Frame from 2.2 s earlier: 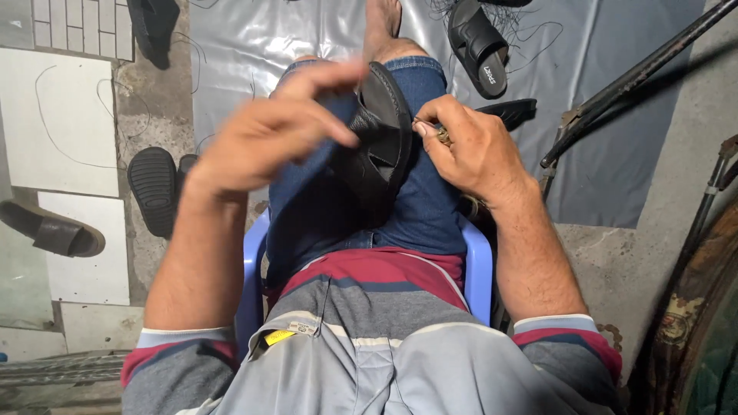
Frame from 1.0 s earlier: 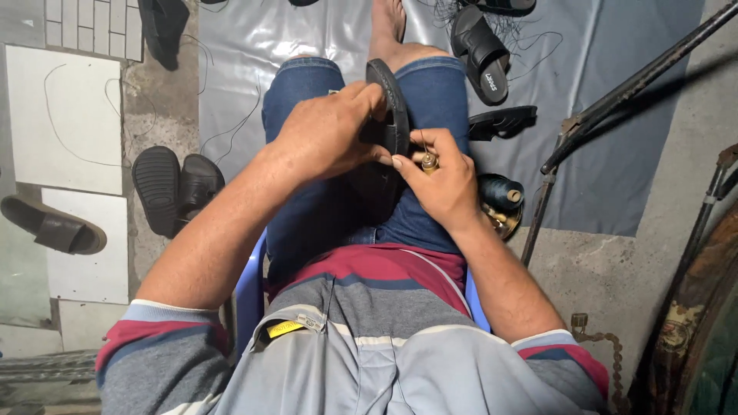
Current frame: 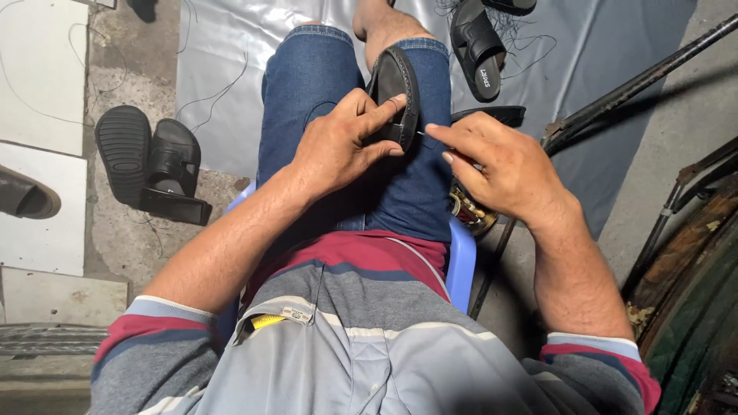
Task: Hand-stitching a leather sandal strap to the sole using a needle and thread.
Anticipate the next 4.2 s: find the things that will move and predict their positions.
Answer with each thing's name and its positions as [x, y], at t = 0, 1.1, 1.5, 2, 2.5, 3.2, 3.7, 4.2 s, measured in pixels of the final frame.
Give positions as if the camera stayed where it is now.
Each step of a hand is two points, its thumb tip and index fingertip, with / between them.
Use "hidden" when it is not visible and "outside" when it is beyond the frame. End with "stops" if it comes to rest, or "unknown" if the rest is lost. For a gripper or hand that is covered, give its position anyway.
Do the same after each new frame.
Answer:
black leather sandal: [392, 110] [398, 101] [401, 90] [398, 82] [398, 80] [394, 106] [404, 98] [405, 98]
brass-handled stitching awl: [452, 148] [446, 134] [446, 129] [446, 129] [443, 125] [437, 142] stops
black stitching thread: [314, 110] [314, 110] [314, 110] [314, 110] [314, 110] [374, 103] [398, 113] [397, 108]
left hand: [399, 147]/[401, 95] [404, 143]/[407, 92] [417, 138]/[419, 90] [416, 129]/[416, 86] [412, 126]/[412, 81] [364, 117]/[364, 80] [391, 134]/[397, 128] [392, 112]/[401, 82]
right hand: [448, 150]/[432, 128] [445, 133]/[423, 123] [448, 130]/[429, 116] [443, 125]/[427, 112] [435, 113]/[422, 104] [429, 135]/[419, 120] [426, 137]/[419, 122] [422, 134]/[419, 114]

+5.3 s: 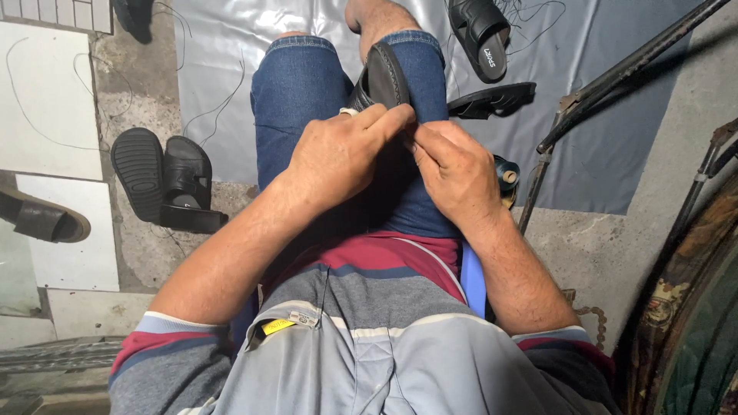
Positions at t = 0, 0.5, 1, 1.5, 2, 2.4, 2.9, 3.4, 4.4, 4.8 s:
black leather sandal: [386, 98] [386, 108] [384, 103] [385, 109] [387, 108] [386, 114] [377, 118] [373, 121] [381, 115] [359, 136]
brass-handled stitching awl: [429, 152] [463, 146] [442, 149] [429, 153] [432, 149] [444, 172] [455, 161] [444, 155] [447, 137] [471, 100]
black stitching thread: hidden [423, 128] [403, 131] [402, 144] [405, 139] [409, 150] [405, 136] [405, 144] [404, 139] [297, 113]
left hand: [374, 136]/[409, 113] [384, 142]/[399, 103] [394, 140]/[400, 133] [387, 158]/[396, 154] [394, 156]/[403, 154] [385, 162]/[396, 159] [352, 154]/[355, 135] [353, 161]/[357, 161] [372, 150]/[383, 119] [191, 116]/[192, 76]
right hand: [415, 142]/[407, 131] [469, 152]/[447, 124] [406, 139]/[400, 128] [410, 146]/[412, 142] [413, 144]/[414, 127] [432, 145]/[432, 146] [425, 149]/[433, 119] [418, 156]/[414, 135] [416, 129]/[413, 134] [453, 110]/[442, 71]

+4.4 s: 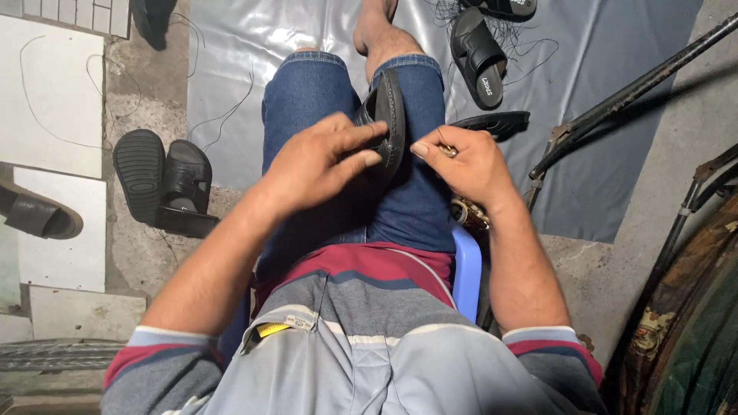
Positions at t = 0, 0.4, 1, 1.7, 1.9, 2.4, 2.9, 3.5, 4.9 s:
black leather sandal: [386, 124] [365, 142] [377, 123] [382, 116] [383, 115] [386, 113] [389, 109] [388, 109] [389, 120]
brass-handled stitching awl: [447, 150] [472, 115] [423, 150] [429, 148] [432, 146] [435, 148] [434, 157] [430, 159] [424, 156]
black stitching thread: [406, 150] [305, 120] [272, 139] [284, 150] [285, 149] [291, 138] [294, 135] [285, 145] [282, 141]
left hand: [376, 157]/[388, 128] [205, 114]/[209, 77] [386, 168]/[376, 137] [397, 151]/[396, 142] [400, 148]/[400, 142] [401, 148]/[405, 140] [403, 157]/[411, 150] [393, 152]/[410, 119] [384, 146]/[382, 127]
right hand: [418, 141]/[415, 145] [455, 123]/[446, 87] [430, 157]/[401, 141] [430, 151]/[412, 131] [434, 143]/[414, 130] [433, 144]/[416, 132] [427, 152]/[413, 141] [434, 160]/[415, 142] [420, 151]/[407, 139]

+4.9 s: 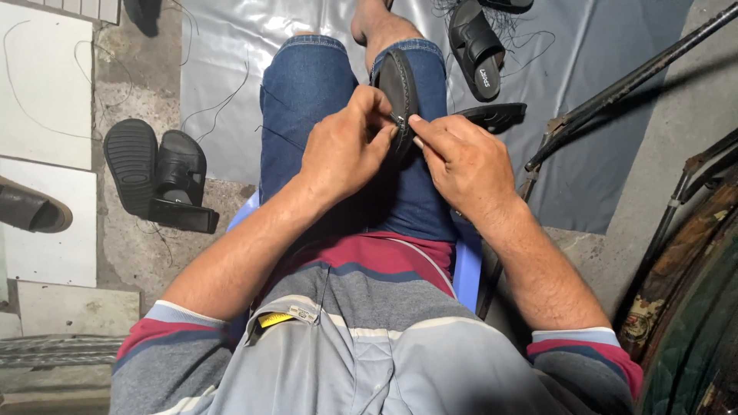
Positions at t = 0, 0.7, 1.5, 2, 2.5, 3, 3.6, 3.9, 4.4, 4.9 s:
black leather sandal: [395, 104] [394, 99] [392, 99] [388, 110] [387, 106] [386, 98] [390, 89] [397, 97] [385, 107] [388, 96]
brass-handled stitching awl: [429, 142] [427, 134] [428, 139] [434, 142] [434, 138] [435, 135] [434, 137] [488, 133] [449, 133] [431, 134]
black stitching thread: [286, 124] [290, 116] [284, 136] [288, 128] [288, 128] [289, 125] [291, 112] [437, 116] [413, 126] [391, 134]
left hand: [389, 132]/[388, 111] [394, 128]/[387, 116] [395, 146]/[399, 131] [384, 143]/[379, 132] [389, 145]/[388, 139] [399, 137]/[397, 129] [393, 134]/[397, 116] [399, 117]/[416, 98] [379, 146]/[379, 116] [381, 145]/[381, 118]
right hand: [425, 137]/[412, 125] [421, 129]/[411, 117] [426, 136]/[416, 122] [437, 140]/[422, 129] [437, 137]/[418, 126] [423, 122]/[414, 115] [420, 126]/[413, 116] [495, 142]/[465, 112] [416, 133]/[418, 130] [409, 131]/[408, 124]

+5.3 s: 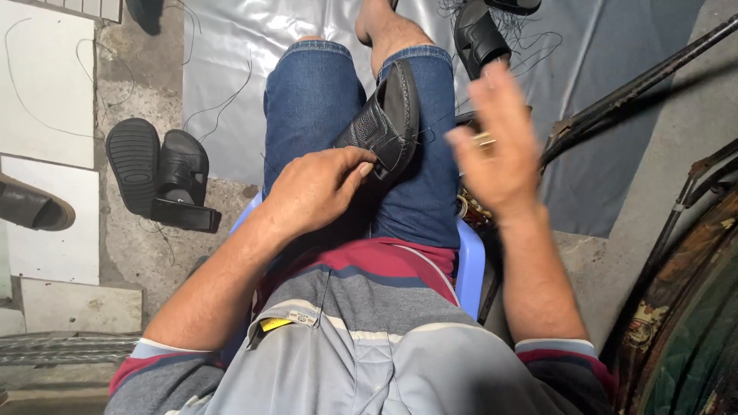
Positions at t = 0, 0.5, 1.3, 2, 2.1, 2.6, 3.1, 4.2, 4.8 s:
black leather sandal: [384, 127] [393, 123] [387, 125] [391, 113] [389, 112] [396, 110] [394, 111] [400, 104] [387, 117]
brass-handled stitching awl: [484, 141] [446, 148] [447, 144] [440, 142] [439, 141] [444, 140] [447, 142] [447, 153] [461, 136]
black stitching thread: [427, 136] [417, 138] [408, 137] [280, 138] [283, 140] [292, 139] [290, 138] [289, 134] [422, 128]
left hand: [367, 170]/[373, 162] [378, 197]/[394, 181] [345, 132]/[350, 130] [399, 154]/[391, 136] [398, 151]/[394, 141] [413, 146]/[410, 139] [412, 143]/[414, 135] [408, 145]/[427, 121] [379, 160]/[381, 126]
right hand: [471, 122]/[492, 81] [423, 138]/[419, 134] [420, 149]/[410, 133] [445, 144]/[418, 131] [446, 142]/[417, 129] [442, 143]/[426, 125] [439, 135]/[425, 126] [454, 154]/[432, 133] [421, 140]/[425, 133]

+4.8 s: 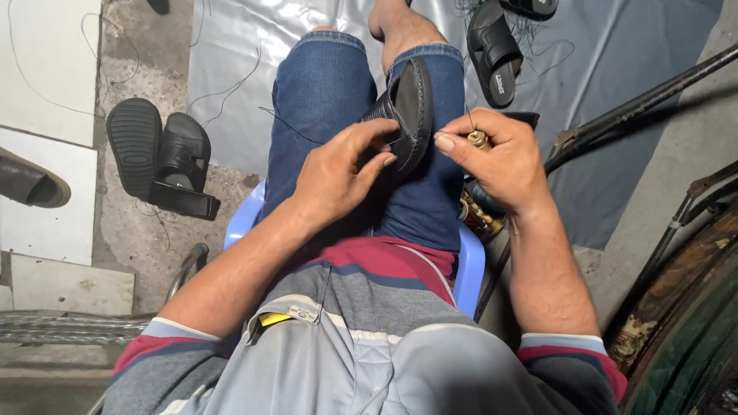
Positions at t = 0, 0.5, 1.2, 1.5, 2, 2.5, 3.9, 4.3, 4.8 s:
black leather sandal: [404, 115] [407, 110] [396, 129] [398, 131] [408, 116] [408, 115] [417, 106] stops
brass-handled stitching awl: [477, 139] [426, 157] [467, 138] [465, 136] [459, 142] [459, 156] [464, 137] [462, 136] [462, 148]
black stitching thread: [438, 129] [395, 150] [440, 119] [436, 138] [427, 131] [419, 156] [309, 132] [308, 128] [306, 119]
left hand: [392, 158]/[397, 124] [393, 162]/[394, 121] [376, 165]/[380, 162] [385, 219]/[405, 229] [403, 140]/[415, 125] [406, 156]/[412, 144] [428, 137]/[433, 129] [426, 138]/[432, 130] [421, 147]/[429, 137]
right hand: [437, 141]/[441, 134] [415, 153]/[403, 145] [436, 131]/[438, 115] [442, 123]/[441, 118] [438, 131]/[434, 128] [430, 151]/[431, 149] [467, 135]/[446, 122] [458, 131]/[441, 119] [450, 141]/[439, 129]

